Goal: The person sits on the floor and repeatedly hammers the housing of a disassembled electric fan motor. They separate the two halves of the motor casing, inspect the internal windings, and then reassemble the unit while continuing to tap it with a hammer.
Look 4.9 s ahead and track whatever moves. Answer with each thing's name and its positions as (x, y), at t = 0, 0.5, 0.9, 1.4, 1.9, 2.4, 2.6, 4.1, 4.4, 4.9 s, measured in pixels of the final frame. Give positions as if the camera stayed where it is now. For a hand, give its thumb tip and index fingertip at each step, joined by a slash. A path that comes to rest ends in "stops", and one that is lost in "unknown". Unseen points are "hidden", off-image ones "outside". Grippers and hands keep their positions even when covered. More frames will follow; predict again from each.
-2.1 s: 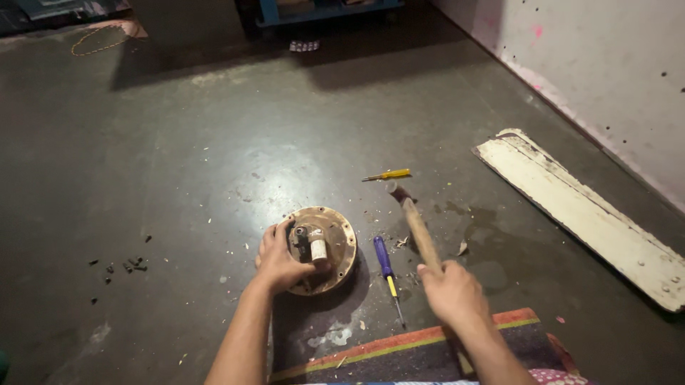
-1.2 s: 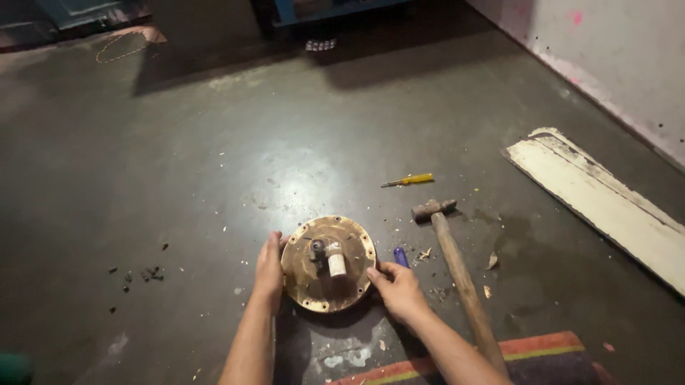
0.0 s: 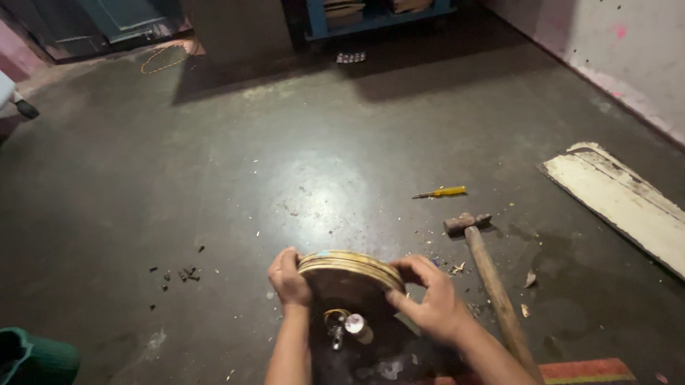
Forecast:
round cream fan motor housing: (349, 291) (376, 282) (395, 291) (401, 284) (394, 285) (398, 281) (402, 281) (384, 284) (369, 294) (372, 306)
left hand: (290, 249)/(301, 260) (326, 227)/(336, 251) (357, 235)/(359, 258) (373, 229)/(376, 251) (365, 231)/(369, 251) (365, 229)/(363, 250) (382, 224)/(375, 242) (327, 228)/(351, 252) (311, 255)/(321, 261) (316, 297)/(337, 300)
right hand: (390, 293)/(393, 271) (400, 276)/(405, 255) (423, 246)/(423, 262) (419, 231)/(427, 251) (415, 234)/(424, 253) (438, 243)/(443, 261) (435, 243)/(440, 261) (417, 259)/(393, 268) (416, 269)/(387, 287) (419, 288)/(395, 296)

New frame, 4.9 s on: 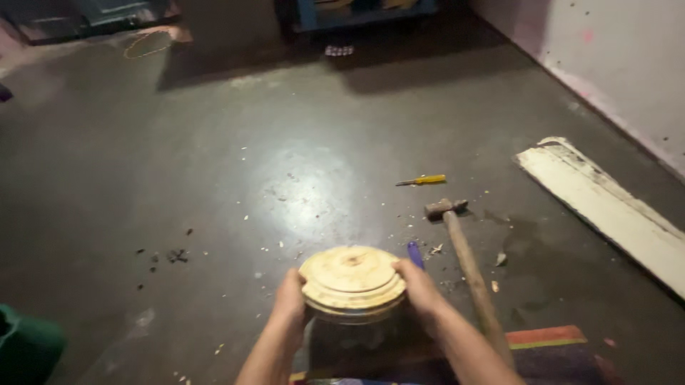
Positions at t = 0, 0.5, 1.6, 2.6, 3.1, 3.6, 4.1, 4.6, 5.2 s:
round cream fan motor housing: (352, 282) (349, 279) (359, 269) (362, 267) (359, 258) (360, 253) (362, 250) (361, 252) (357, 252)
wooden-handled hammer: (472, 274) (472, 274) (463, 217) (419, 265) (453, 270) (465, 266) (462, 268) (472, 287) (441, 326)
left hand: (300, 275)/(320, 278) (291, 247)/(302, 261) (300, 242)/(306, 258) (301, 243)/(307, 258) (310, 231)/(309, 261) (313, 232)/(315, 259) (308, 233)/(311, 262) stops
right hand: (395, 264)/(374, 273) (392, 243)/(385, 241) (487, 252)/(478, 277) (436, 294)/(437, 315) (474, 303)/(477, 332) (478, 331)/(484, 325) (476, 319)/(475, 315) (479, 356)/(479, 348) outside/(466, 380)

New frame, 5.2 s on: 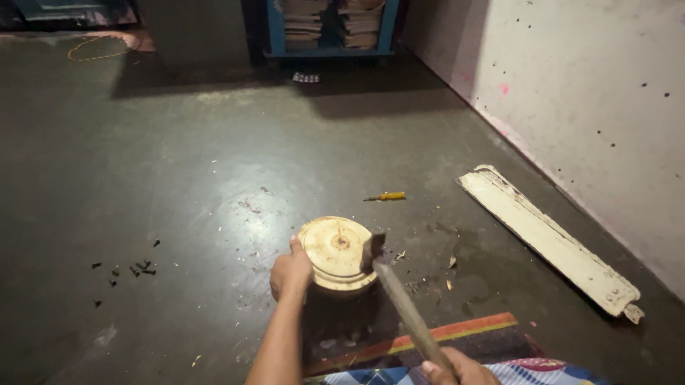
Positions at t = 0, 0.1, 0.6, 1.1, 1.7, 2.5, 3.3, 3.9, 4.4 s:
wooden-handled hammer: (409, 314) (413, 308) (418, 322) (403, 332) (384, 282) (432, 246) (416, 258) stops
right hand: (428, 365)/(430, 358) (432, 365)/(435, 351) (432, 370)/(433, 353) (422, 377)/(424, 376) (386, 299)/(389, 312) (430, 259)/(444, 261) (370, 233)/(356, 252) (366, 228)/(359, 253) (364, 226)/(358, 249)

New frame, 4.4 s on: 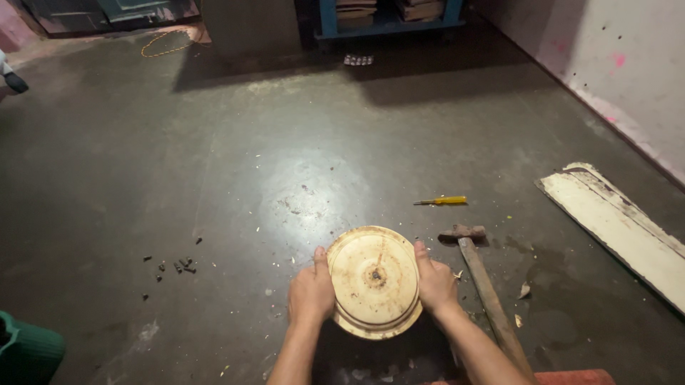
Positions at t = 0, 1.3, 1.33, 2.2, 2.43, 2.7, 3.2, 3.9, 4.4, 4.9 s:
round cream fan motor housing: (375, 282) (367, 290) (368, 291) (374, 293) (379, 296) (378, 297) (379, 296) (377, 294) (379, 291) (390, 290)
left hand: (320, 248)/(330, 277) (316, 252)/(324, 268) (321, 251)/(327, 267) (341, 253)/(338, 272) (350, 260)/(345, 279) (345, 259)/(344, 280) (344, 260)/(346, 281) (324, 257)/(333, 276) (341, 257)/(341, 277) (345, 255)/(353, 272)
right hand: (419, 244)/(410, 269) (395, 289)/(413, 286) (393, 290)/(412, 287) (395, 259)/(401, 271) (397, 261)/(411, 280) (399, 262)/(411, 281) (399, 265)/(410, 282) (422, 259)/(430, 274) (397, 249)/(409, 262) (420, 245)/(431, 261)

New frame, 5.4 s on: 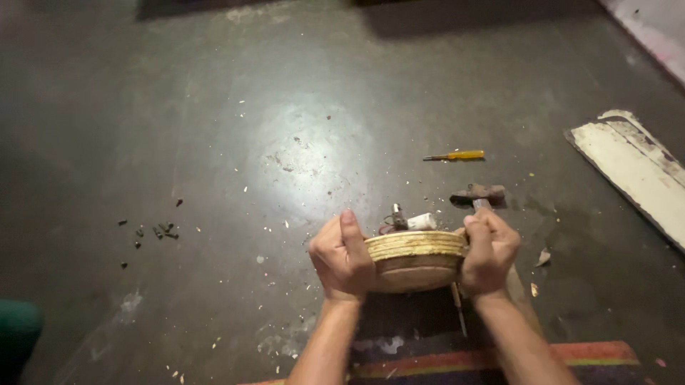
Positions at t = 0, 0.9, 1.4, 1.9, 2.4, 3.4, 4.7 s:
round cream fan motor housing: (415, 259) (412, 256) (420, 257) (428, 255) (435, 255) (399, 287) (385, 288)
left hand: (344, 217)/(358, 242) (373, 220)/(385, 240) (384, 216)/(378, 242) (360, 223)/(384, 238) (357, 226)/(375, 252) (345, 268)/(344, 281) (323, 252)/(324, 263)
right hand: (471, 218)/(470, 243) (439, 208)/(447, 226) (449, 208)/(461, 228) (487, 196)/(482, 227) (512, 205)/(497, 230) (446, 267)/(441, 284) (430, 257)/(435, 253)

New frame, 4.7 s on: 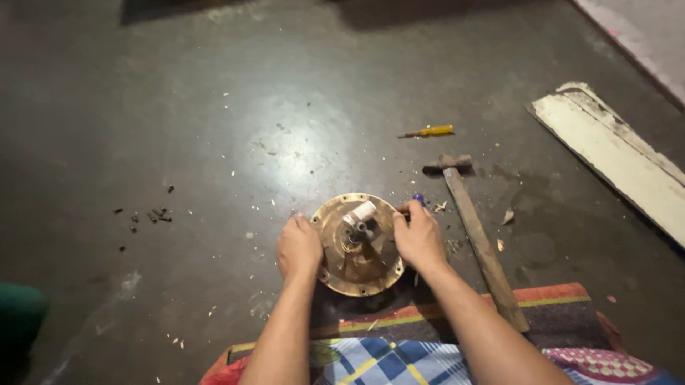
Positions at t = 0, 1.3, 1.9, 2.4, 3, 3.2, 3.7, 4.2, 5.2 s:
round cream fan motor housing: (359, 245) (353, 242) (358, 233) stops
wooden-handled hammer: (478, 237) (478, 237) (498, 237) (470, 326) (442, 280) (422, 302) (428, 313) (490, 314) (455, 290)
left hand: (300, 215)/(303, 227) (295, 220)/(301, 239) (296, 215)/(302, 233) (296, 215)/(299, 233) (294, 214)/(299, 231) (295, 213)/(299, 230) (295, 215)/(299, 231) (296, 207)/(301, 223) (317, 204)/(314, 210)
right hand: (397, 214)/(402, 211) (422, 205)/(433, 207) (491, 226)/(477, 244) (451, 304)/(445, 328) (446, 315)/(443, 308) (432, 321)/(428, 314) (435, 322)/(425, 338) (470, 295)/(462, 314) (443, 293)/(432, 314)

